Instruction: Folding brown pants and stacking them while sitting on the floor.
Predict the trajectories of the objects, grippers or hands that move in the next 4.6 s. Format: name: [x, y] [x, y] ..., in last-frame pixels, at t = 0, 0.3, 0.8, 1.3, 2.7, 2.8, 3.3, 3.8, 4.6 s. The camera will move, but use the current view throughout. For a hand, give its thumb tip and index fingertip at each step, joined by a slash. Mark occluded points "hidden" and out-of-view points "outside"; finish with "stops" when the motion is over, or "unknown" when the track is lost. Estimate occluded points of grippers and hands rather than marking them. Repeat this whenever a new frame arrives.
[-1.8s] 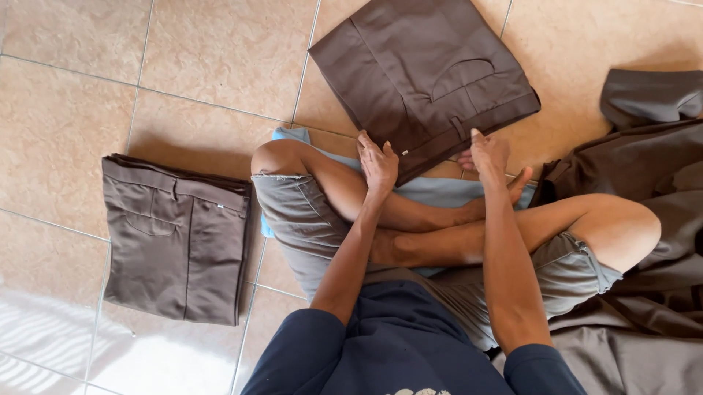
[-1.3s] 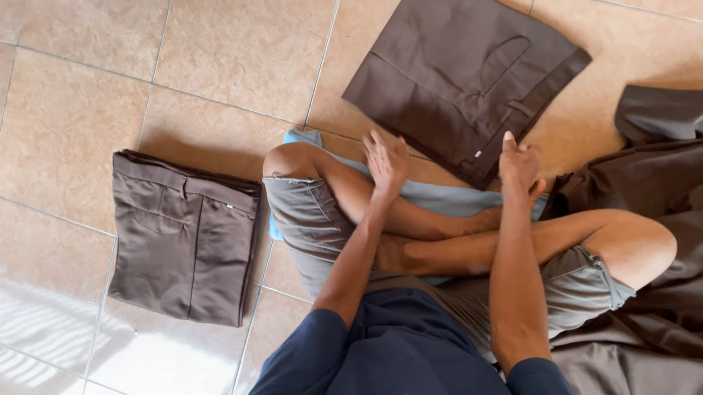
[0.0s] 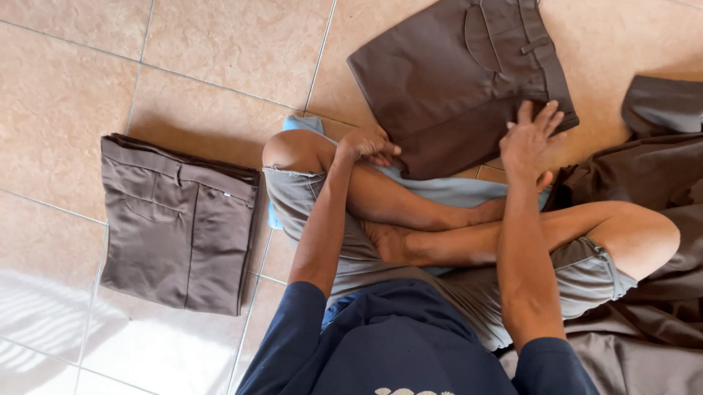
folded brown pants: [461, 83] [466, 70] [465, 65] [468, 62] [469, 75] [471, 76] [471, 92] [462, 93] [445, 81]
left hand: [396, 148]/[386, 151] [368, 71]/[366, 78] [367, 51]/[366, 55] [369, 46]/[369, 51] [403, 152]/[403, 150] [403, 152]/[402, 150] [400, 157]/[393, 153] [383, 145]/[380, 143] [381, 113]/[372, 88]
right hand: [508, 126]/[522, 107] [406, 155]/[424, 147] [419, 145]/[416, 131] [417, 154]/[411, 136] [460, 182]/[457, 181] [461, 185]/[458, 184] [467, 190]/[464, 193] [530, 135]/[557, 126] [492, 118]/[512, 100]

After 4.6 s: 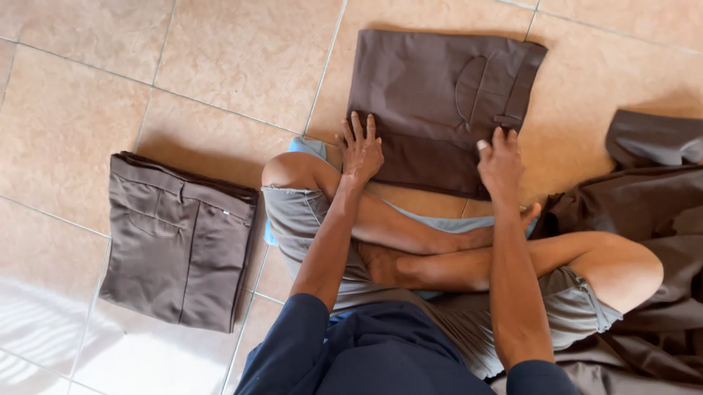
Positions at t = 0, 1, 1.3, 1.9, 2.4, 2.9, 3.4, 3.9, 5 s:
folded brown pants: [442, 112] [442, 125] [454, 121] [450, 114] [447, 113] [457, 115] [455, 116] [455, 121] [448, 116]
left hand: [378, 140]/[370, 116] [392, 99]/[378, 74] [411, 152]/[386, 116] [413, 162]/[384, 111] [405, 161]/[356, 133] [406, 169]/[375, 120] [402, 167]/[372, 141] [393, 145]/[365, 136] [369, 118]/[354, 117]
right hand: [487, 149]/[507, 132] [505, 153]/[515, 160] [514, 151]/[526, 160] [501, 155]/[520, 159] [502, 157]/[514, 164] [517, 158]/[531, 160] [508, 159]/[533, 158] [513, 154]/[527, 159] [504, 142]/[522, 146]

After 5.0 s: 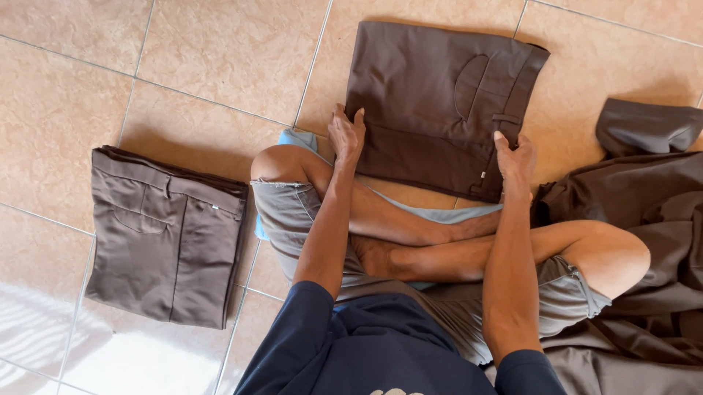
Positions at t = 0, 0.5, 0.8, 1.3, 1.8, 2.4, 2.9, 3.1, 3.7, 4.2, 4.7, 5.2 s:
folded brown pants: [442, 108] [418, 112] [417, 116] [402, 105] [266, 199] [211, 286] [201, 281] [201, 237] stops
left hand: [360, 110]/[344, 110] [348, 112]/[331, 111] [348, 114]/[330, 107] [311, 122]/[305, 131] [76, 333]/[72, 346] [156, 381]/[164, 384] [154, 366]/[152, 377] [147, 343]/[113, 372] [303, 179]/[272, 157] outside outside outside
right hand: [498, 132]/[516, 137] [485, 128]/[504, 134] [485, 127]/[499, 128] [484, 112]/[496, 115] [300, 178]/[318, 184] [217, 263]/[223, 251] [207, 247]/[210, 232] [200, 226]/[201, 209] [503, 127]/[526, 111] outside outside outside

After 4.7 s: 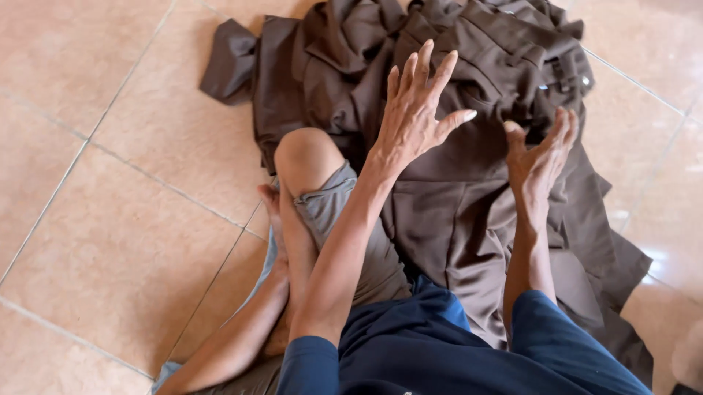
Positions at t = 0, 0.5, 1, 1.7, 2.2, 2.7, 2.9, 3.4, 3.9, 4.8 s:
loose brown pants: [472, 143] [472, 143] [473, 138] [392, 105] [182, 243] [265, 207] [271, 204] [177, 235] [192, 224] [123, 265]
left hand: [472, 115]/[450, 53] [461, 118]/[466, 83] [455, 101]/[447, 99] [323, 89]/[318, 96] [6, 340]/[5, 322] [221, 274]/[214, 288] [223, 261]/[215, 270] [224, 259]/[238, 256] [181, 251]/[156, 271] [92, 294]/[65, 286]
right hand: [505, 121]/[558, 109] [481, 150]/[523, 133] [470, 152]/[517, 118] [376, 110]/[386, 91] [95, 283]/[64, 246] [250, 261]/[220, 220] [249, 230]/[249, 216] [104, 227]/[102, 221] [232, 276]/[215, 258] [146, 284]/[117, 261]

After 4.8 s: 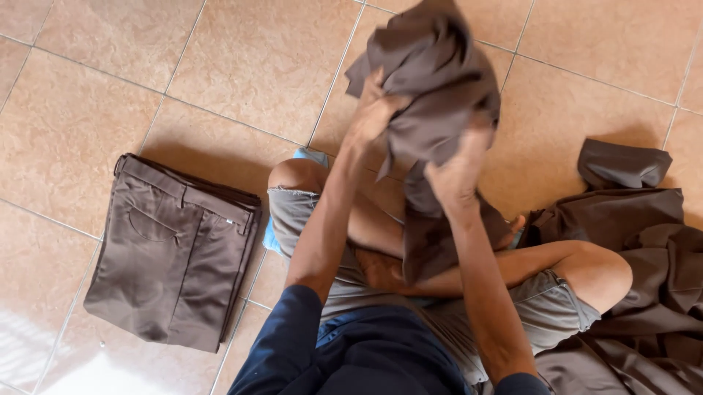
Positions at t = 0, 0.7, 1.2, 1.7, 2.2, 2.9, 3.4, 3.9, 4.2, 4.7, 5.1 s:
loose brown pants: [434, 110] [394, 150] [392, 154] [369, 164] [369, 170] [380, 167] [424, 161] [424, 161] [419, 161] [412, 162] [403, 171]
left hand: [410, 103]/[413, 75] [331, 148]/[321, 123] [350, 164]/[353, 140] [347, 160]/[335, 130] [357, 196]/[342, 174] [375, 140]/[367, 142] [360, 116]/[365, 116] [355, 151]/[358, 164] [359, 149]/[362, 161] [350, 148]/[351, 156] [455, 171]/[460, 159]
right hand: [431, 146]/[461, 118] [398, 202]/[404, 196] [447, 180]/[452, 177] [420, 185]/[430, 182] [436, 162]/[440, 154] [454, 164]/[459, 151] [548, 186]/[541, 179] [501, 169]/[535, 157] [479, 175]/[499, 166] [467, 190]/[486, 175] [453, 195]/[462, 185]

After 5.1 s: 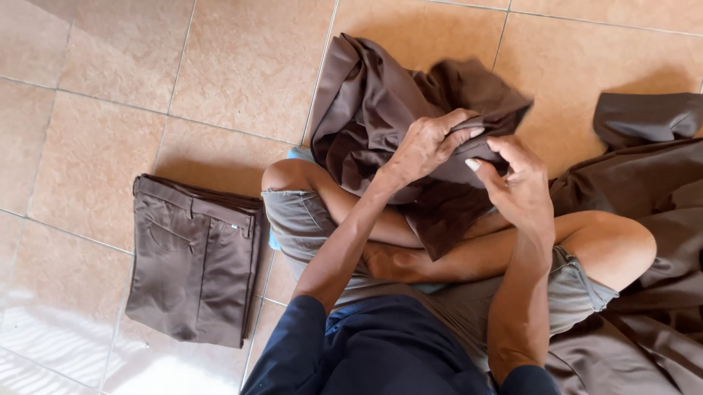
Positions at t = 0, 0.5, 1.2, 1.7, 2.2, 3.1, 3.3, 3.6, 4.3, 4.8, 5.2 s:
loose brown pants: [417, 132] [421, 128] [450, 96] [472, 94] [494, 101] [478, 95] [476, 101] [473, 106] [479, 98] [484, 94] [483, 89]
left hand: [474, 132]/[481, 119] [468, 156]/[477, 130] [449, 83]/[436, 78] [359, 62]/[351, 56] [410, 46]/[398, 40] [290, 75]/[276, 77] [292, 78]/[285, 76] [283, 72]/[278, 67] [275, 54]/[253, 50] [252, 67]/[250, 70] [254, 71]/[253, 74]
right hand: [470, 159]/[481, 148] [479, 139]/[478, 129] [460, 169]/[464, 150] [443, 166]/[474, 131] [464, 164]/[480, 137] [479, 132]/[491, 121] [496, 112]/[504, 80] [546, 105]/[540, 103] [480, 170]/[473, 159] [497, 162]/[491, 150] [508, 142]/[502, 138]

